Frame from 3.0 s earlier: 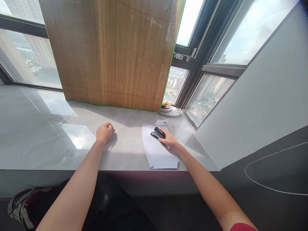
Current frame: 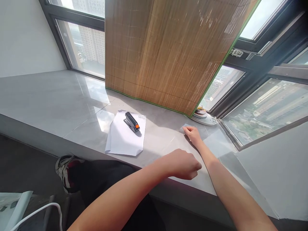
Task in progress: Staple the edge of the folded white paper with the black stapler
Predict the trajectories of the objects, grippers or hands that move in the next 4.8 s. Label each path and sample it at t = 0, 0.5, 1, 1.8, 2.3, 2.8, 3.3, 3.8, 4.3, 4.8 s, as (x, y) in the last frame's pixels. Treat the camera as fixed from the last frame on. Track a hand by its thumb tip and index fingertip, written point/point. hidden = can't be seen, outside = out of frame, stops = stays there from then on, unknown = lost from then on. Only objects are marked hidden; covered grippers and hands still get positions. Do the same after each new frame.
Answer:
black stapler with orange button: (132, 122) (132, 122) (131, 122) (168, 132) (176, 135) (174, 134) (171, 136) (170, 136) (170, 135) (173, 130)
folded white paper: (127, 134) (127, 134) (127, 134) (160, 142) (167, 147) stops
left hand: (190, 173)/(185, 174) (188, 196)/(182, 193) (190, 200)/(185, 198) (198, 186)/(188, 179) (167, 128)/(160, 132) (154, 132)/(155, 131) (154, 133)/(154, 132) (147, 121)/(150, 121) (144, 121)/(146, 120) (151, 121)/(154, 121)
right hand: (181, 127)/(188, 133) (180, 128)/(187, 134) (134, 126)/(139, 124) (166, 137)/(168, 136) (191, 123)/(196, 132) (169, 139)/(170, 134) (171, 137)/(169, 131) (180, 134)/(185, 139) (176, 133)/(176, 133) (175, 133)/(171, 130)

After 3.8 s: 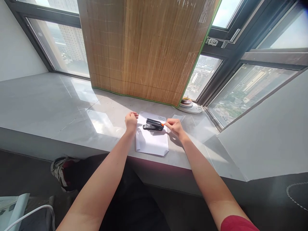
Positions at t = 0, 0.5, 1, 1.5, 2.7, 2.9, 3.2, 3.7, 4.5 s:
black stapler with orange button: (154, 125) (153, 124) (155, 119) (154, 120) (156, 125) stops
small strip of staples: hidden hidden hidden (143, 120) (158, 117) (158, 117) (181, 110) (179, 120) (178, 118)
left hand: (134, 115)/(137, 114) (130, 115)/(133, 114) (138, 114)/(140, 114) (141, 116)/(141, 114) (167, 120)/(161, 115) (167, 120)/(161, 116) (157, 111)/(153, 114) (151, 109)/(149, 115) (130, 109)/(134, 108)
right hand: (165, 123)/(171, 127) (161, 122)/(162, 123) (160, 123)/(156, 121) (160, 123)/(155, 122) (159, 122)/(159, 119) (159, 122)/(159, 120) (179, 112)/(181, 109) (186, 117)/(185, 117) (181, 118)/(179, 119)

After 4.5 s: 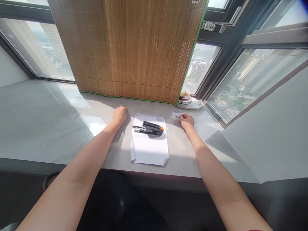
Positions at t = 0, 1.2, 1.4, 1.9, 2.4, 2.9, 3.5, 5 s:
black stapler with orange button: (151, 129) (151, 129) (151, 129) (151, 129) (151, 129) (151, 129) (151, 129) (176, 136)
left hand: (123, 112)/(128, 111) (114, 118)/(115, 118) (114, 119)/(117, 118) (115, 118)/(114, 119) (134, 122)/(135, 124) (136, 126)/(137, 127) (132, 127)/(135, 127) (120, 126)/(123, 124)
right hand: (180, 116)/(178, 118) (179, 118)/(177, 119) (179, 118)/(177, 119) (179, 119)/(177, 119) (162, 116)/(161, 117) (149, 129)/(146, 124) (151, 130)/(146, 124) (193, 119)/(193, 124)

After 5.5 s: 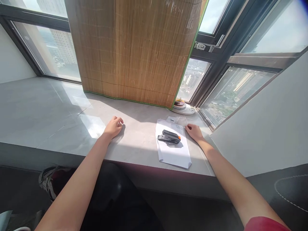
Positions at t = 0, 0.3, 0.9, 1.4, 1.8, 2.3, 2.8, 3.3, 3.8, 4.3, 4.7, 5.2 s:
black stapler with orange button: (169, 137) (169, 137) (147, 139) (118, 130) (116, 130) (116, 130) (117, 131) (137, 136) (138, 137) (137, 138) (160, 119) (165, 122)
folded white paper: (173, 145) (173, 145) (151, 144) (122, 138) (121, 138) (121, 138) (122, 138) (143, 141) (143, 144) (144, 145) (144, 143) (144, 142)
small strip of staples: (172, 120) (172, 120) (154, 117) (141, 114) (132, 112) stops
left hand: (120, 125)/(123, 124) (120, 125)/(123, 126) (111, 119)/(114, 116) (92, 121)/(92, 117) (91, 122)/(91, 119) (91, 122)/(92, 118) (90, 122)/(92, 117) (106, 118)/(109, 116) (132, 113)/(134, 113) (142, 120)/(143, 119) stops
right hand: (186, 126)/(188, 130) (173, 124)/(172, 119) (146, 120)/(149, 115) (126, 115)/(129, 110) (153, 117)/(155, 122) (153, 123)/(156, 128) (117, 135)/(116, 131) (136, 140)/(135, 132) (168, 114)/(169, 119) (137, 140)/(132, 131) (161, 120)/(157, 112) (163, 123)/(159, 117)

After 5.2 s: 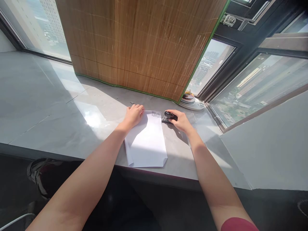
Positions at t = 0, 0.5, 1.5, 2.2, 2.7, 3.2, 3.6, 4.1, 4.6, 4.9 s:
black stapler with orange button: (169, 117) (168, 117) (166, 117) (166, 117) (166, 118) (164, 118) (175, 115) (173, 112) (146, 122) (148, 122)
left hand: (141, 112)/(144, 112) (155, 126)/(162, 123) (155, 126)/(162, 125) (155, 125)/(161, 124) (156, 125)/(161, 125) (156, 126)/(162, 124) (154, 124)/(160, 124) (138, 111)/(144, 108) (127, 108)/(131, 107) (126, 102)/(129, 106)
right hand: (169, 119)/(165, 112) (167, 116)/(162, 110) (166, 117)/(160, 112) (166, 117)/(160, 113) (166, 117)/(160, 113) (164, 118)/(159, 115) (175, 115)/(175, 107) (172, 114)/(174, 113) (147, 123)/(149, 122) (177, 110)/(176, 116)

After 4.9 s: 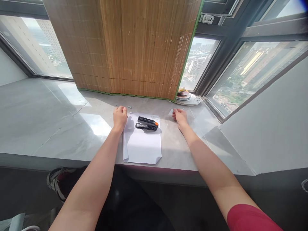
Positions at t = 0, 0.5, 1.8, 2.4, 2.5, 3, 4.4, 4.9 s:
black stapler with orange button: (147, 124) (148, 124) (152, 123) (155, 117) (153, 116) (152, 114) (151, 124) (151, 124)
left hand: (124, 108)/(127, 111) (126, 109)/(130, 112) (124, 105)/(133, 110) (126, 109)/(131, 108) (129, 111)/(134, 109) (134, 113)/(133, 110) (140, 102)/(141, 104) (131, 106)/(132, 109)
right hand: (173, 109)/(173, 115) (150, 124)/(150, 120) (162, 124)/(156, 118) (155, 120)/(152, 116) (156, 119)/(151, 116) (155, 118)/(151, 116) (171, 106)/(172, 107) (177, 113)/(177, 112)

